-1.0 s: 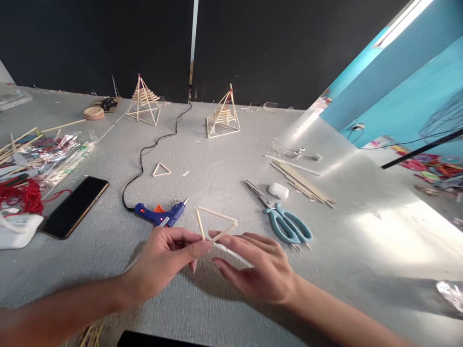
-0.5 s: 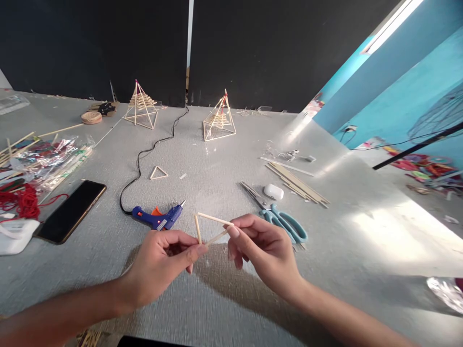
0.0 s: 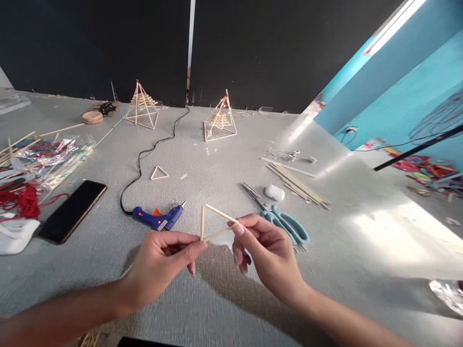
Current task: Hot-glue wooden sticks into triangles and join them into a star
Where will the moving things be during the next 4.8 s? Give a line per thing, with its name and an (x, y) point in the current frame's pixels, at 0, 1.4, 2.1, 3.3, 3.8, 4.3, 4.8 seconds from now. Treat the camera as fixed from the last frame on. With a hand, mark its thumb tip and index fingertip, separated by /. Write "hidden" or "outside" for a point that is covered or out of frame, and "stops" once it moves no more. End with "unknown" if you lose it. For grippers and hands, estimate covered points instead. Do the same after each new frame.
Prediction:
large wooden stick triangle: (214, 224) (224, 258) (208, 246) (202, 249) (211, 259) (204, 277) (206, 268)
light blue scissors: (276, 215) (276, 215) (276, 215) (276, 215) (270, 214) (283, 227) (277, 274)
left hand: (205, 244)/(207, 255) (207, 265)/(218, 273) (203, 257)/(209, 259) (200, 266)/(206, 266) (204, 257)/(208, 267) (202, 259)/(212, 263) (200, 271)/(215, 266)
right hand: (233, 226)/(231, 233) (254, 275)/(245, 281) (230, 270)/(211, 272) (219, 267)/(218, 265) (275, 226)/(278, 226) (292, 247)/(287, 238) (294, 272)/(290, 274)

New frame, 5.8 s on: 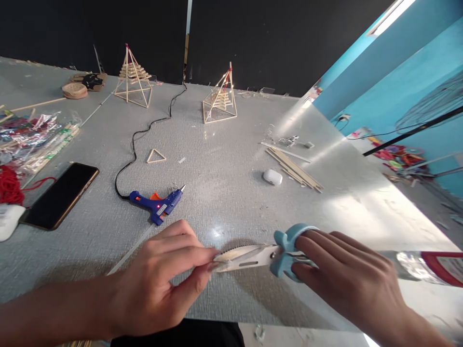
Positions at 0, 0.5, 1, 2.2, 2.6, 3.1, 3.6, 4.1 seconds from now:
large wooden stick triangle: (219, 258) (212, 268) (219, 262) (177, 250) (198, 234) (227, 218) (231, 207) (220, 218)
light blue scissors: (278, 255) (286, 246) (282, 258) (271, 213) stops
blue hot glue gun: (160, 204) (160, 204) (160, 204) (160, 204) (160, 204) (163, 200) (169, 233) (195, 253)
left hand: (205, 265)/(223, 263) (209, 258)/(227, 262) (210, 264)/(227, 266) (179, 227)/(181, 231) (146, 209)/(172, 196) (142, 195)/(162, 191) (169, 231)/(174, 208) (177, 262)/(187, 228)
right hand: (294, 248)/(301, 262) (282, 248)/(287, 246) (296, 257)/(295, 258) (183, 246)/(183, 256) (206, 235)/(208, 248) (235, 216)/(234, 230) (237, 209)/(233, 224) (227, 225)/(227, 224)

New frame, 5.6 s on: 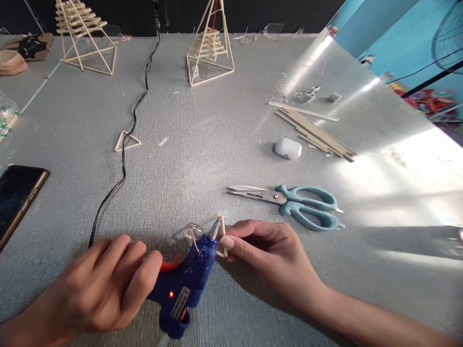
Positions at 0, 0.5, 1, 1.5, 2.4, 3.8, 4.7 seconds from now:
left hand: (151, 265)/(154, 256) (151, 261)/(154, 255) (150, 263)/(154, 255) (148, 262)/(153, 258) (148, 260)/(152, 255) (144, 261)/(153, 257) (139, 269)/(155, 260)

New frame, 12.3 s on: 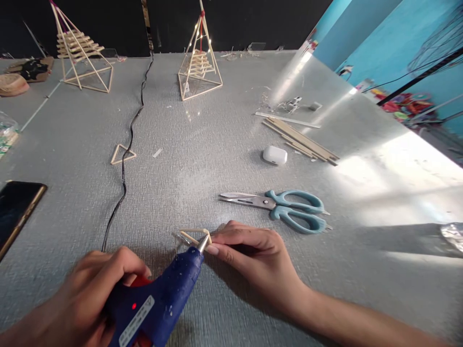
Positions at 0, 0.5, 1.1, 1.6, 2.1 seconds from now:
blue hot glue gun: (153, 300) (151, 295) (145, 285) (153, 286) (152, 288)
left hand: (148, 316)/(142, 284) (142, 303)/(142, 283) (145, 296)/(144, 271) (149, 296)/(148, 276) (148, 297)/(148, 277)
right hand: (208, 252)/(206, 249) (210, 251)/(210, 249) (214, 244)/(214, 245) (210, 249)/(210, 250) (209, 250)/(208, 250)

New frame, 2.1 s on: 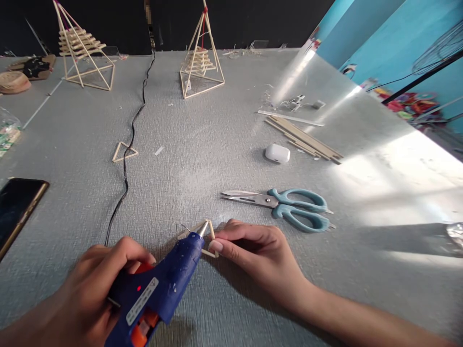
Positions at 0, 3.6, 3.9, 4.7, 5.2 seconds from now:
large wooden stick triangle: (205, 241) (234, 240) (199, 296) (151, 247) (152, 242)
blue hot glue gun: (154, 284) (106, 232) (126, 229) (98, 212) (103, 212)
left hand: (149, 294)/(150, 273) (127, 249)/(130, 234) (154, 272)/(151, 289) (135, 247)/(133, 243) (135, 243)/(136, 245)
right hand: (211, 247)/(210, 247) (235, 246)/(228, 246) (222, 289)/(210, 285) (282, 234)/(291, 274) (174, 294)/(153, 271)

